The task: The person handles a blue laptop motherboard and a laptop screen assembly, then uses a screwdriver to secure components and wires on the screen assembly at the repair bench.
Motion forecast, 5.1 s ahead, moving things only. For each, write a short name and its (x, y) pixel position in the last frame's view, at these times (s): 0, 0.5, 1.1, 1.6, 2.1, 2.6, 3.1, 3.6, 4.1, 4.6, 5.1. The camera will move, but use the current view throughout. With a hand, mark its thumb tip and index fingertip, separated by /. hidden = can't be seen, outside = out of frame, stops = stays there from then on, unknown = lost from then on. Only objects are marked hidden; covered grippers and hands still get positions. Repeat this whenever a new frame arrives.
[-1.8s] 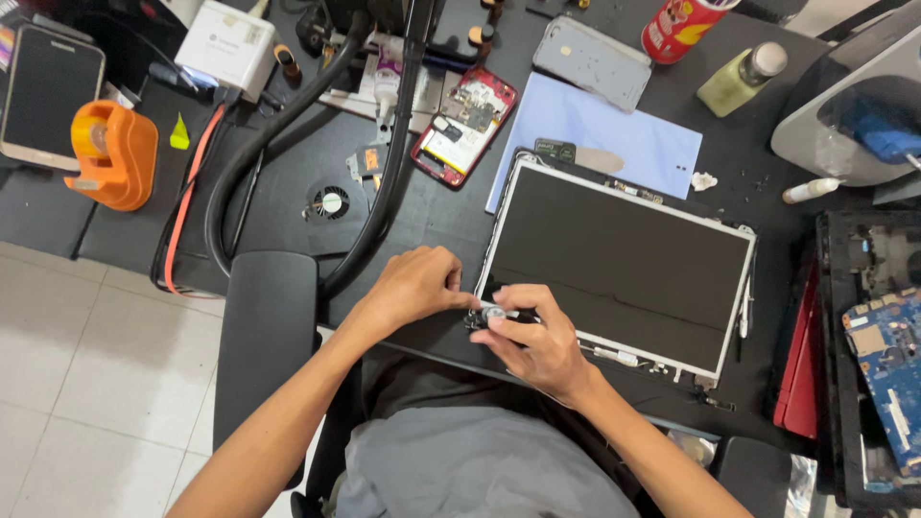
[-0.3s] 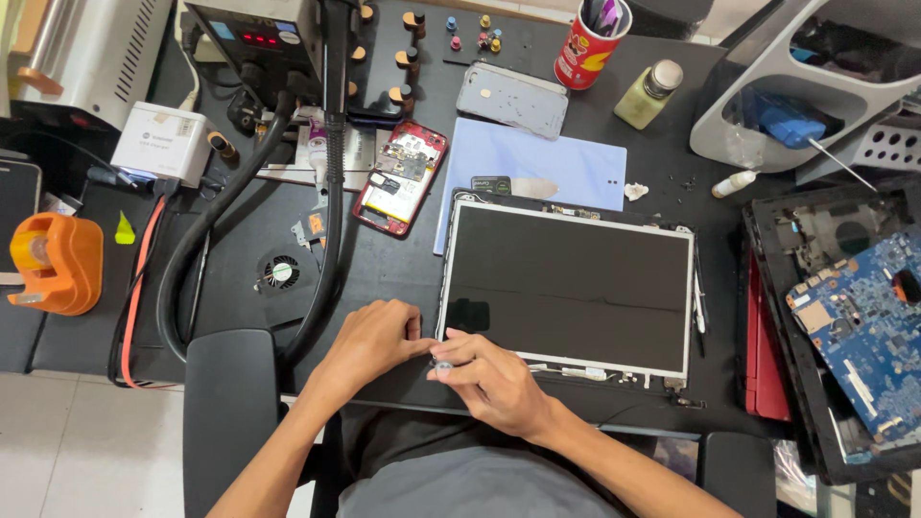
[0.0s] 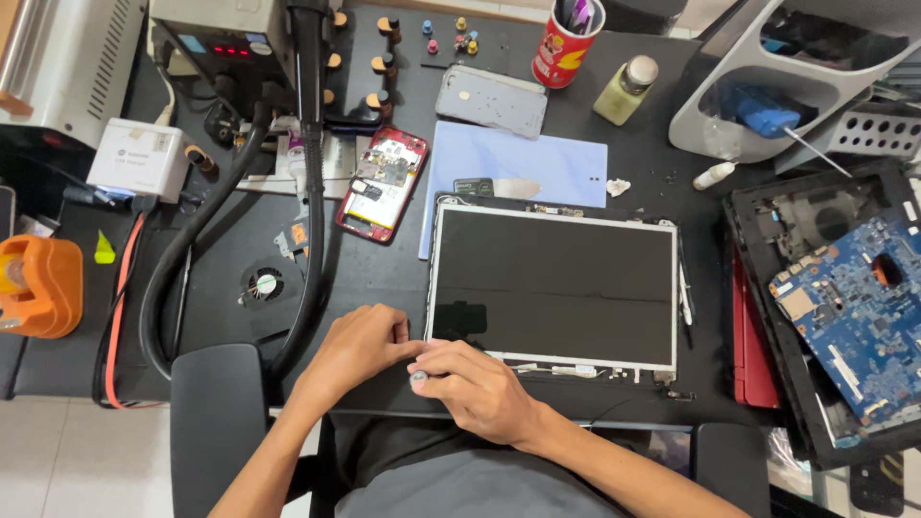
black precision screwdriver with blue cap: (420, 376) outside hidden hidden hidden (512, 272) (565, 316) (646, 333) (796, 328) (804, 320) (811, 323)
long screwdriver shaft with blue tape: hidden outside outside outside (568, 99) (497, 265) (511, 297) (569, 308) (723, 264) (722, 260) (709, 261)
left hand: (423, 347)/(392, 345) (464, 239)/(444, 247) (482, 238)/(464, 239) (479, 239)/(462, 239) (477, 241)/(461, 242) (483, 257)/(486, 256) (480, 289)/(485, 288) (566, 304)/(575, 286) (639, 197)/(650, 193) (643, 199)/(651, 193) (663, 210)/(666, 221)
right hand: (439, 380)/(425, 381) outside/(707, 0) outside outside unknown

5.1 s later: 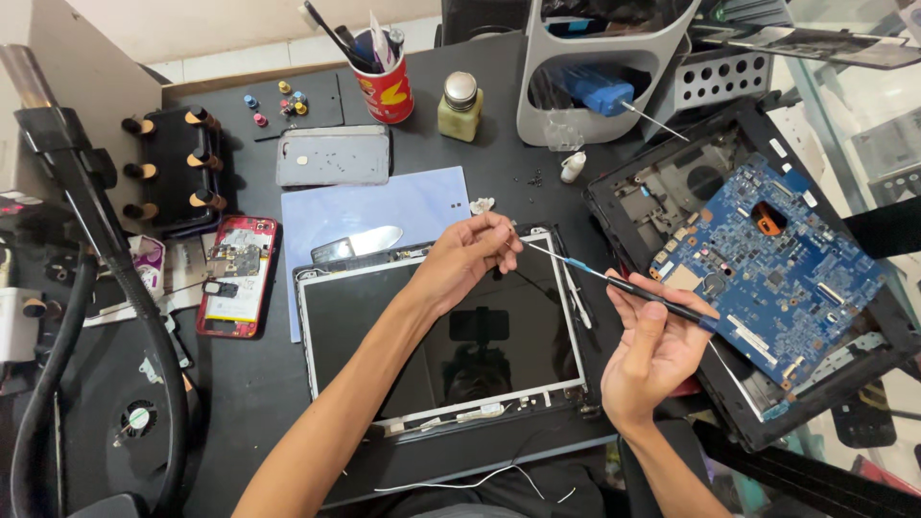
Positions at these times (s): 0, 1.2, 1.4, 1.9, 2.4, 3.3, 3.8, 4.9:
black precision screwdriver with blue cap: (663, 304) (654, 313) (651, 301) (517, 259) (248, 230) (237, 245) (219, 245) (229, 249)
long screwdriver shaft with blue tape: (567, 260) (555, 270) (558, 272) (433, 286) (234, 271) (233, 280) (219, 285) (223, 289)
left hand: (502, 226)/(510, 235) (495, 248)/(504, 248) (442, 270)/(440, 237) (315, 348)/(286, 310) (324, 341)/(287, 302) stops
right hand: (653, 303)/(672, 288) (639, 301)/(653, 304) (639, 301)/(657, 290) (508, 268)/(562, 249) (267, 244)/(250, 204) (245, 259)/(229, 220) (227, 250)/(218, 220) (221, 249)/(219, 226)

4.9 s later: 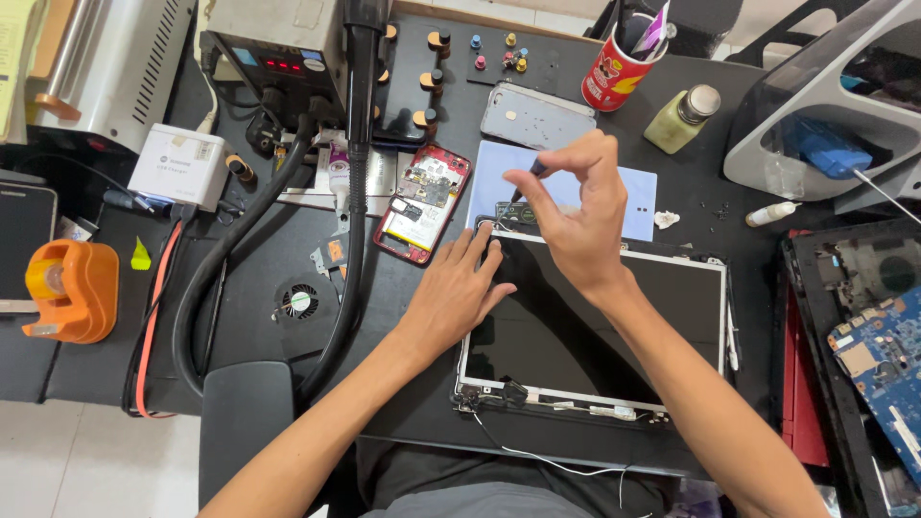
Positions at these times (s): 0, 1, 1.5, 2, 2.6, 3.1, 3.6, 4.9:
black precision screwdriver with blue cap: (531, 176) (573, 193) (906, 468) (840, 484) (838, 485) (842, 488) (836, 449) (843, 465)
long screwdriver shaft with blue tape: (508, 209) (541, 214) (790, 417) (776, 449) (793, 447) (796, 457) (792, 443) (791, 445)
left hand: (511, 289)/(494, 245) (508, 290)/(496, 243) (541, 311)/(543, 269) (708, 425)/(726, 389) (714, 430)/(737, 406) (710, 430)/(722, 427) (711, 429)/(723, 424) (707, 425)/(720, 416)
right hand: (517, 172)/(541, 152) (565, 204)/(608, 182) (894, 456)/outside (838, 483)/(903, 515) (797, 470)/outside (802, 475)/(881, 497) (830, 468)/(880, 471) (822, 475)/(906, 479)

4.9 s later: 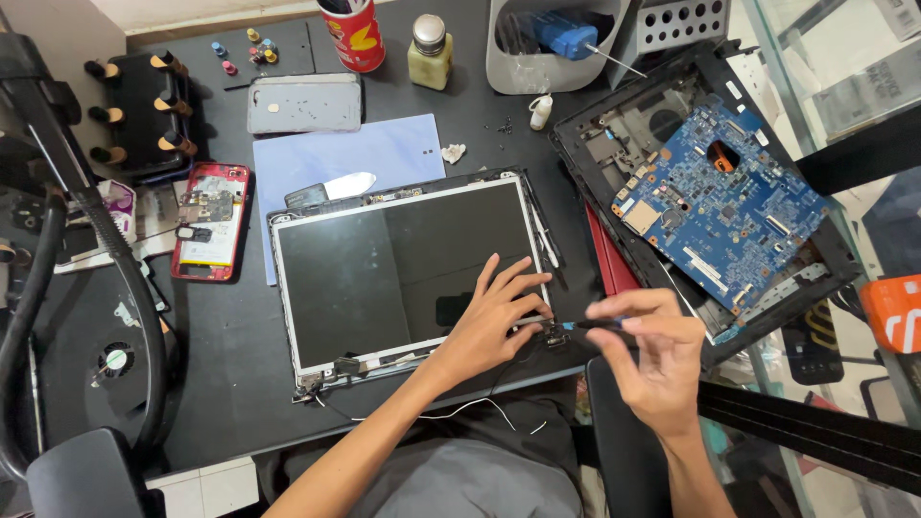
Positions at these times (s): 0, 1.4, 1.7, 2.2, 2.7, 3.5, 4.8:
black precision screwdriver with blue cap: (604, 325) (603, 322) (612, 317) (605, 323) (593, 330) (594, 344) (662, 296)
long screwdriver shaft with blue tape: (564, 325) (562, 321) (564, 324) (562, 326) (555, 331) (553, 338) (598, 232)
left hand: (537, 332)/(543, 319) (543, 335)/(534, 325) (545, 337)/(539, 320) (501, 312)/(537, 264) (503, 315)/(537, 276) (510, 320)/(547, 289) (536, 323)/(548, 295)
right hand: (599, 340)/(640, 318) (605, 333)/(641, 317) (609, 329)/(657, 311) (603, 335)/(641, 321) (589, 344)/(630, 335) (589, 344)/(629, 339) (660, 295)/(687, 292)

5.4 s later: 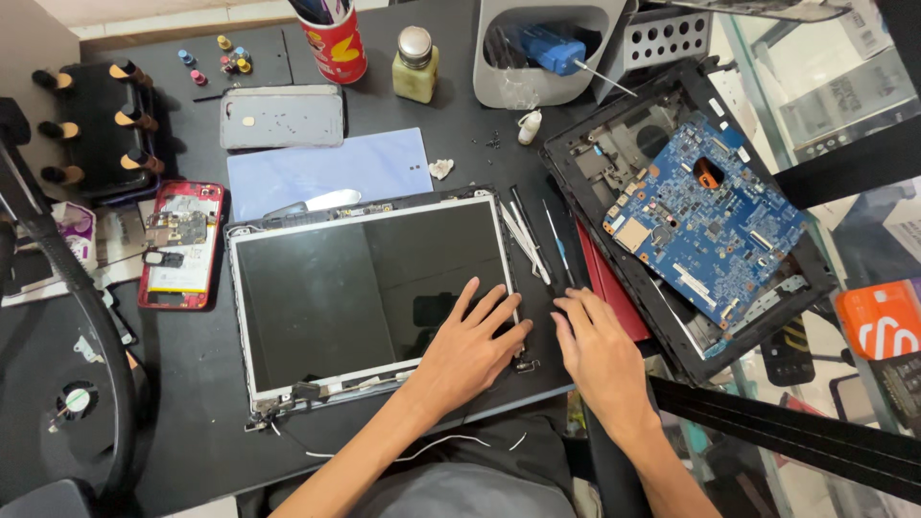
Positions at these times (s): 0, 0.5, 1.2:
black precision screwdriver with blue cap: (571, 286) (553, 246) (553, 246)
long screwdriver shaft with blue tape: (557, 237) (544, 223) (544, 223)
left hand: (516, 350)/(524, 326) (506, 342)/(512, 325) (312, 331)/(320, 312)
right hand: (560, 318)/(561, 301) (541, 265)/(535, 249) (531, 259)/(535, 254)

